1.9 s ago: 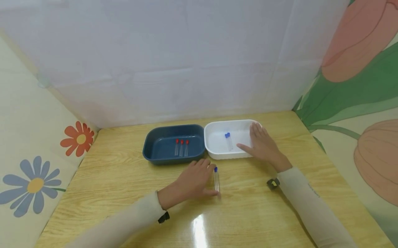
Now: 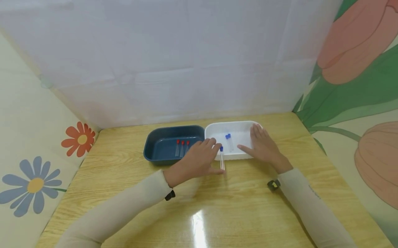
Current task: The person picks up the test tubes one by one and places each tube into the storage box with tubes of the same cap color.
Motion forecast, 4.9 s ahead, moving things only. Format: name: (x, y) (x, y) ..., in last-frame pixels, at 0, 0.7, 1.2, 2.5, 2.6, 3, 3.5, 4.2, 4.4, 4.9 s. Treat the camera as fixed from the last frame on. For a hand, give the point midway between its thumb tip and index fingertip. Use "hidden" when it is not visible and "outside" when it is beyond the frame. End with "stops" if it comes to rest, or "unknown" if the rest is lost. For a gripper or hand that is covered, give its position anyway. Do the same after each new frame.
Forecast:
clear test tube with blue cap: (222, 158) (221, 149) (221, 143) (223, 139) (224, 140) (225, 140) stops
left hand: (216, 159) (215, 149) (215, 143) (218, 139) (218, 139) (219, 140) (220, 142) stops

